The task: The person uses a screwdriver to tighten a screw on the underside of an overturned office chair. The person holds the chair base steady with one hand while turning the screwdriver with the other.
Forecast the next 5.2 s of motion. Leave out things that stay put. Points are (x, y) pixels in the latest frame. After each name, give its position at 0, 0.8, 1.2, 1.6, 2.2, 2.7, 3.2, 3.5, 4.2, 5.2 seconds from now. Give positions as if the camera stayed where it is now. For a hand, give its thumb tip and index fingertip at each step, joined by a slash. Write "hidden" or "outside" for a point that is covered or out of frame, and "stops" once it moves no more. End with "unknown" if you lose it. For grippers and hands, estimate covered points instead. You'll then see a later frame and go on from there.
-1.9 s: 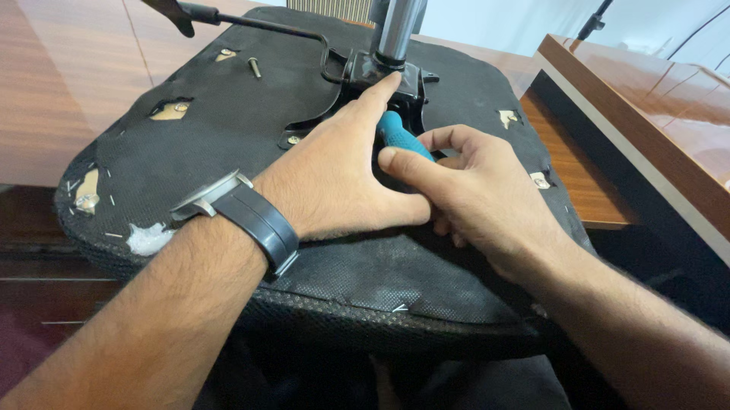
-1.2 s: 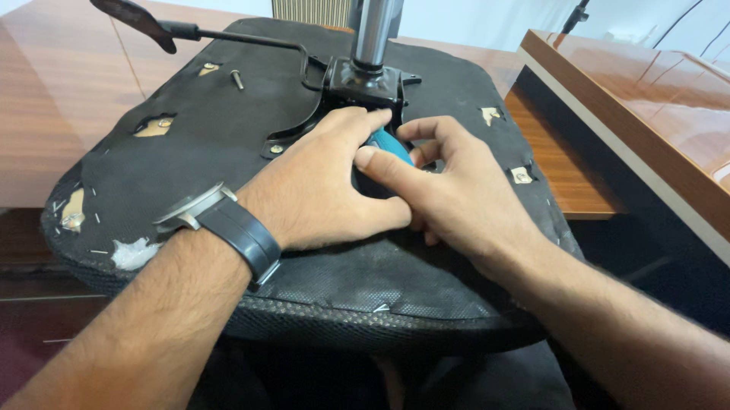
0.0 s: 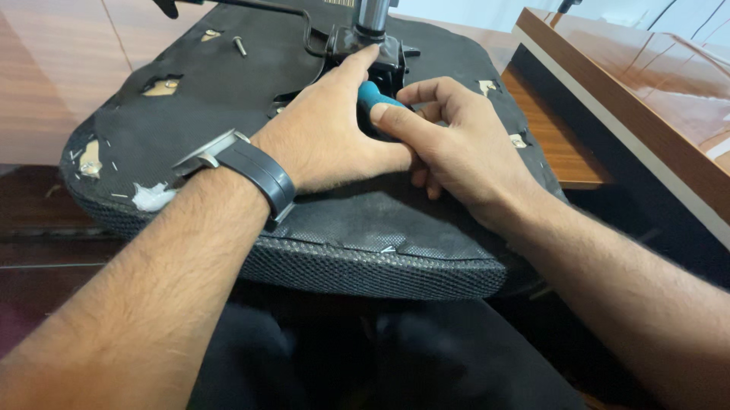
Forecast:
teal and gray screwdriver: (375, 105) (386, 103) (385, 99) (390, 111) (390, 116) (389, 116) (389, 111) (390, 115) (382, 105) (383, 100)
left hand: (405, 159)/(372, 39) (414, 158)/(371, 35) (414, 160)/(365, 47) (419, 162)/(370, 51) (412, 173)/(373, 47) (409, 164)/(370, 45) (406, 161)/(367, 47) (410, 165)/(368, 50) (406, 167)/(369, 50) (404, 160)/(366, 48)
right hand: (388, 113)/(402, 113) (400, 100)/(398, 111) (396, 110)/(401, 117) (411, 102)/(409, 114) (401, 99)/(405, 129) (410, 99)/(399, 129) (410, 106)/(405, 123) (410, 101)/(406, 146) (399, 121)/(407, 118) (391, 112)/(411, 122)

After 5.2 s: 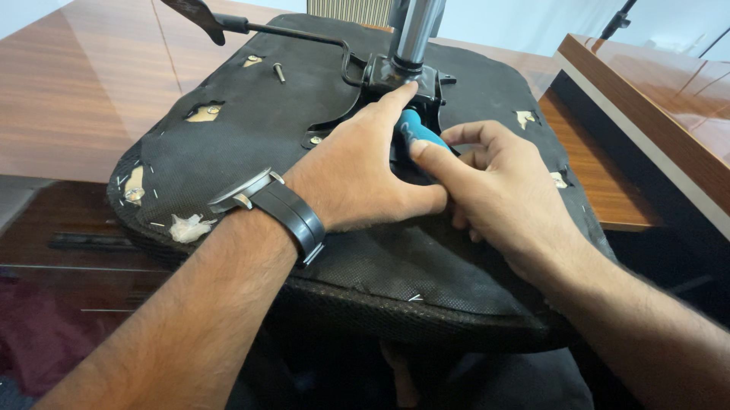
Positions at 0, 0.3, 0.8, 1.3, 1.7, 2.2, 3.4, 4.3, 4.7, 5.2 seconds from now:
teal and gray screwdriver: (419, 134) (419, 144) (421, 142) (408, 136) (404, 147) (402, 125) (403, 141) stops
left hand: (438, 199)/(405, 83) (438, 198)/(405, 84) (436, 195)/(404, 84) (430, 193)/(404, 84) (429, 188)/(387, 79) (426, 193)/(388, 74) (424, 184)/(396, 78) (420, 181)/(401, 76) stops
right hand: (427, 148)/(445, 156) (442, 135)/(436, 175) (447, 143)/(444, 161) (415, 154)/(422, 150) (406, 123)/(411, 166) (406, 136)/(417, 156) (411, 130)/(414, 172) (421, 130)/(416, 169) stops

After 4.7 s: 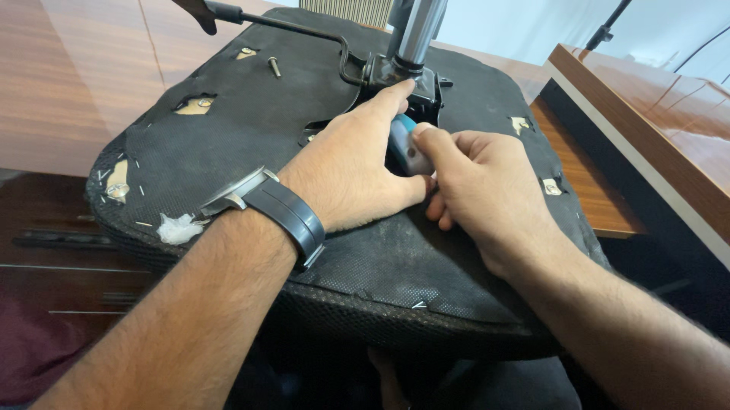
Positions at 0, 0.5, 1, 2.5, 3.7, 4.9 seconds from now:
left hand: (421, 183)/(401, 78) (418, 182)/(398, 81) (418, 185)/(400, 82) (420, 184)/(405, 87) (420, 185)/(406, 92) (421, 181)/(412, 109)
right hand: (419, 133)/(418, 176) (421, 137)/(415, 174) (419, 137)/(422, 171) (410, 139)/(431, 152) (411, 146)/(421, 165) (423, 135)/(424, 171)

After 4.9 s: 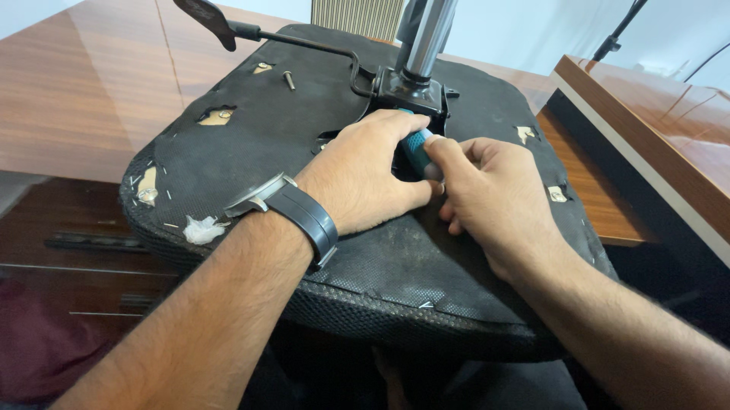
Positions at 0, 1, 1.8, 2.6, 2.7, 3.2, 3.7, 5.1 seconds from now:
right hand: (432, 144)/(432, 179) (408, 155)/(435, 160) (409, 162)/(435, 150) (424, 145)/(430, 156) (414, 153)/(433, 154) (420, 150)/(440, 147) (424, 150)/(433, 152) (411, 155)/(442, 150)

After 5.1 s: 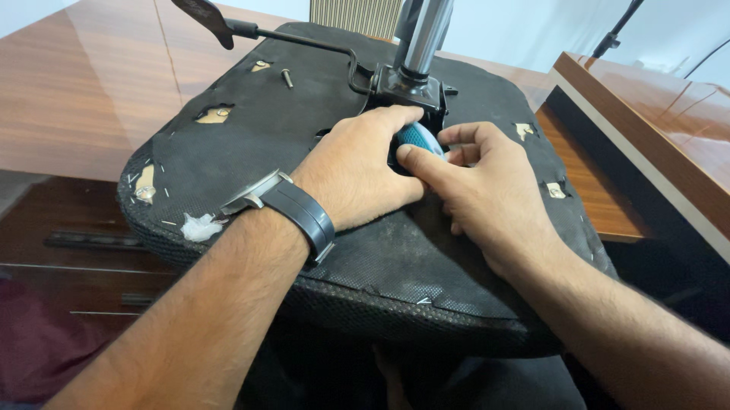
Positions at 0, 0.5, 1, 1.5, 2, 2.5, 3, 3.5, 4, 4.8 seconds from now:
teal and gray screwdriver: (416, 138) (417, 140) (402, 145) (411, 144) (415, 141) (409, 140) (417, 141) (410, 144) (410, 146) (420, 140)
right hand: (407, 151)/(439, 146) (409, 149)/(441, 148) (409, 139)/(422, 164) (423, 139)/(424, 149) (409, 153)/(440, 145) (417, 145)/(432, 165) (406, 157)/(445, 150) (427, 137)/(428, 184) (425, 136)/(427, 187) (413, 149)/(435, 159)

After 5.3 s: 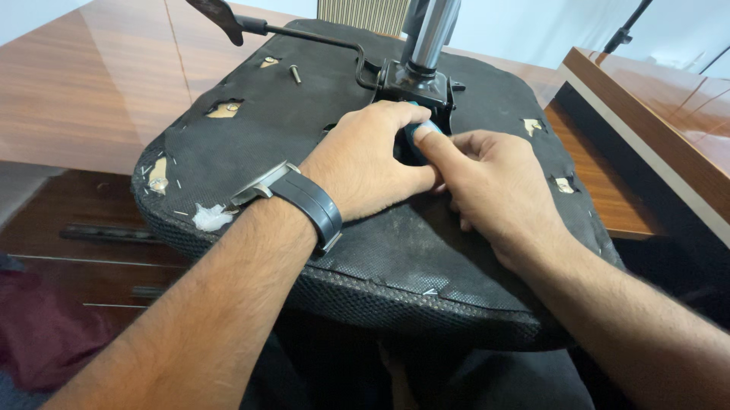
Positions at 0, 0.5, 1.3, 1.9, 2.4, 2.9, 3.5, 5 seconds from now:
left hand: (437, 181)/(425, 112) (431, 174)/(424, 112) (431, 179)/(428, 109) (432, 180)/(423, 112) (431, 178)/(421, 113) (435, 180)/(421, 114) (436, 179)/(424, 110) (430, 179)/(413, 103)
right hand: (427, 140)/(434, 175) (429, 138)/(433, 169) (427, 131)/(429, 177) (429, 129)/(431, 172) (433, 133)/(432, 179) (433, 132)/(441, 174) (427, 138)/(443, 176) (421, 138)/(428, 142)

